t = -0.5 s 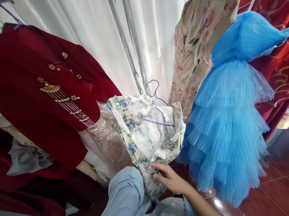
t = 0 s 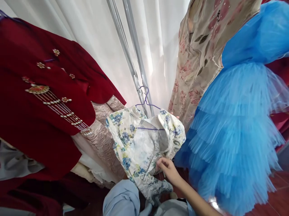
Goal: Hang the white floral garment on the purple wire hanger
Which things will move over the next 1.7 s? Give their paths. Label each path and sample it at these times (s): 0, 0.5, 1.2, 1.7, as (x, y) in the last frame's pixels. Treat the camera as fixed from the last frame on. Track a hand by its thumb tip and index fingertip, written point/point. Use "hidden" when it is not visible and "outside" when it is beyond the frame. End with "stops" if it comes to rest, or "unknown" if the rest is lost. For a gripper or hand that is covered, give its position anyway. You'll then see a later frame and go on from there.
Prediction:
white floral garment: (144, 146) (152, 137) stops
right hand: (157, 162)/(157, 169) (157, 159)/(160, 161) (156, 173)/(158, 180) (153, 166)/(152, 170)

